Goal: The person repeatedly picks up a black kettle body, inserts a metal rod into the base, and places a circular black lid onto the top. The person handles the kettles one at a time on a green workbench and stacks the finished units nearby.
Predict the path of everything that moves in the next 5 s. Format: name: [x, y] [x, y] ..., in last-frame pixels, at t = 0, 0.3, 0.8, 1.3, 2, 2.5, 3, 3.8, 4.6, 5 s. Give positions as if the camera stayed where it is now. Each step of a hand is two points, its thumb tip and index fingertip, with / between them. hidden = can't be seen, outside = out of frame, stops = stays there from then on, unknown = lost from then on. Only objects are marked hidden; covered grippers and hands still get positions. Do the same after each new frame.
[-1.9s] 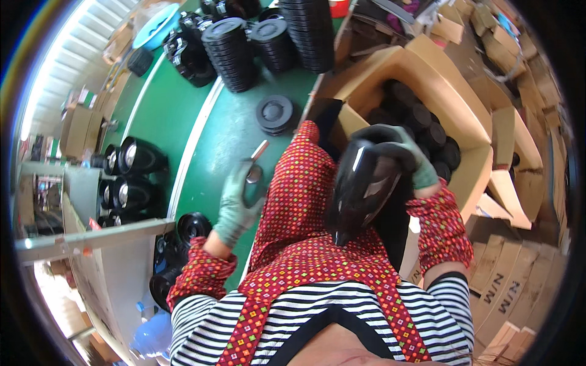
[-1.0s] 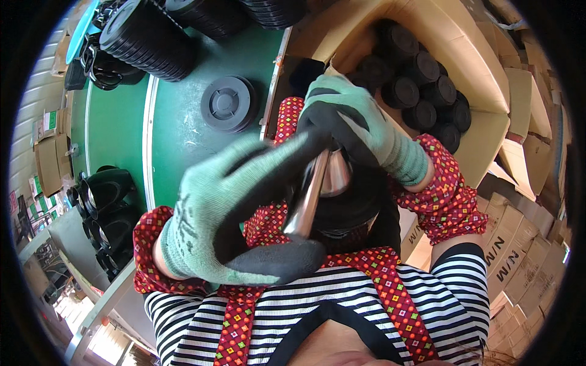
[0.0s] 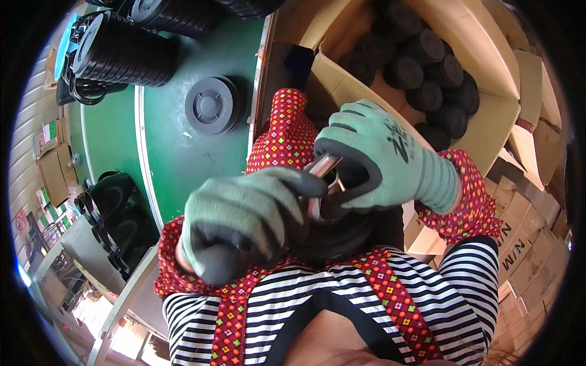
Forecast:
glossy black kettle body: [334, 249] [334, 249] [334, 249] [334, 249] [312, 223] [148, 151] [99, 102] [102, 94] stops
glossy black kettle body: [112, 192] [112, 192] [112, 192] [112, 192] [112, 192] [112, 192] [112, 192] [118, 205] [228, 226] [204, 204]
metal T-handle wrench: [320, 178] [334, 185] [318, 184] [312, 191] [212, 203] [168, 263] stops
round black lid: [211, 104] [211, 104] [211, 104] [211, 104] [211, 104] [211, 104] [211, 104] [211, 104] [211, 104] [227, 89]
left hand: [240, 281]/[283, 253] [316, 223]/[306, 140] [295, 176]/[304, 139] [304, 149]/[307, 120] [232, 208]/[197, 193] [148, 196]/[151, 179] [103, 110]/[99, 123] [153, 223]/[137, 227] [220, 226]/[220, 176] [194, 215]/[197, 184]
right hand: [337, 199]/[327, 152] [336, 200]/[327, 145] [351, 198]/[330, 138] [352, 183]/[336, 130] [350, 187]/[350, 129] [239, 121]/[229, 104] [257, 154]/[245, 138] [172, 204]/[159, 134] [233, 203]/[222, 164] [234, 114]/[208, 79]

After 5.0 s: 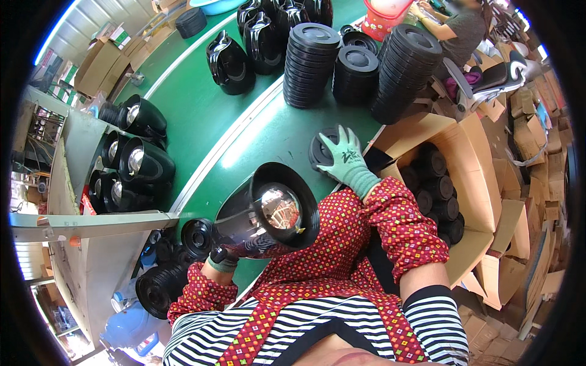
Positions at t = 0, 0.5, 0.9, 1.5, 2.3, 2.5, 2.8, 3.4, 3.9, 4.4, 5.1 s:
glossy black kettle body: [267, 212] [318, 226] [352, 236] [359, 249] [378, 261] [374, 261] [355, 265] [364, 247] [354, 252] [396, 244] [373, 263]
metal T-handle wrench: [263, 224] [263, 224] [263, 224] [263, 224] [263, 224] [263, 224] [263, 224] [263, 224] [263, 224] [263, 224] [332, 191]
round black lid: [327, 149] [378, 227] [408, 231] [406, 248] [429, 272] [424, 269] [422, 266] [418, 261] [413, 281] [447, 234] [380, 240]
left hand: [253, 214]/[265, 194] [309, 225]/[324, 203] [310, 213]/[289, 167] [330, 239]/[318, 174] [342, 242]/[348, 188] [345, 249]/[344, 184] [346, 250]/[380, 222] [340, 239]/[349, 202] [339, 256]/[359, 231] [341, 253]/[348, 221] [296, 207]/[299, 182]
right hand: [318, 168]/[320, 132] [365, 259]/[380, 191] [417, 225]/[400, 192] [416, 214]/[391, 201] [435, 261]/[421, 218] [427, 261]/[420, 217] [385, 237]/[372, 218] [415, 255]/[406, 217] [379, 316]/[421, 261] [446, 222]/[434, 200] [391, 220]/[393, 194]

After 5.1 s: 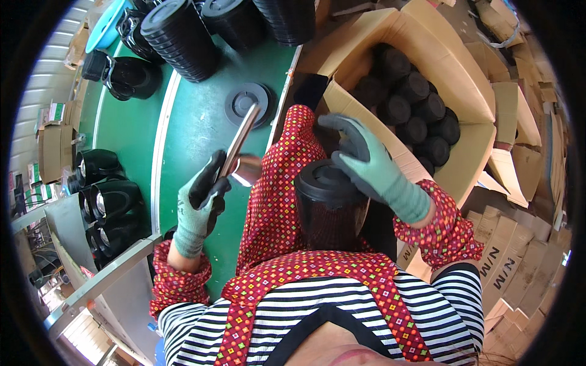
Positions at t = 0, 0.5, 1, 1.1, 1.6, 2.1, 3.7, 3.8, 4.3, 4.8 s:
glossy black kettle body: [331, 212] [358, 210] [381, 194] [333, 211] [333, 211] [333, 211] [98, 111] [105, 103] stops
metal T-handle wrench: [241, 154] [347, 164] [334, 175] [332, 176] [335, 166] [326, 164] [216, 183] stops
round black lid: [330, 181] [368, 192] [381, 176] [351, 191] [351, 191] [351, 191] hidden hidden hidden hidden
left hand: [224, 184]/[219, 156] [351, 213]/[374, 148] [362, 254]/[364, 219] [298, 240]/[310, 224] [306, 180]/[308, 135] [314, 144]/[324, 127] [116, 106]/[119, 110] [105, 107]/[110, 112] [103, 140]/[93, 152] [131, 162]/[115, 154]
right hand: [335, 153]/[325, 120] [322, 135]/[305, 120] [326, 160]/[317, 139] [339, 179]/[325, 141] [338, 183]/[329, 133] [351, 176]/[344, 124] [266, 176]/[254, 158] [264, 175]/[250, 160] [266, 170]/[255, 158] [207, 153]/[207, 112]

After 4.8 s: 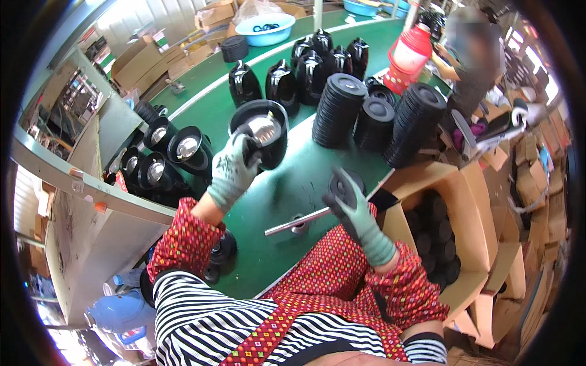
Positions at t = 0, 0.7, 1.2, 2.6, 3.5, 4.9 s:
glossy black kettle body: [259, 134] [335, 257] [287, 237] [371, 285] [388, 301] [377, 281]
round black lid: [347, 186] [347, 186] [343, 187] [412, 295] [425, 310] [389, 246]
left hand: [255, 156]/[251, 139] [309, 252]/[317, 213] [293, 249]/[304, 225] [334, 259]/[333, 231] [341, 261]/[346, 233] [346, 315]/[373, 306]
right hand: [323, 200]/[333, 174] [380, 252]/[360, 238] [327, 201]/[336, 172] [420, 293]/[429, 245] [443, 298]/[431, 257] [408, 240]/[397, 241]

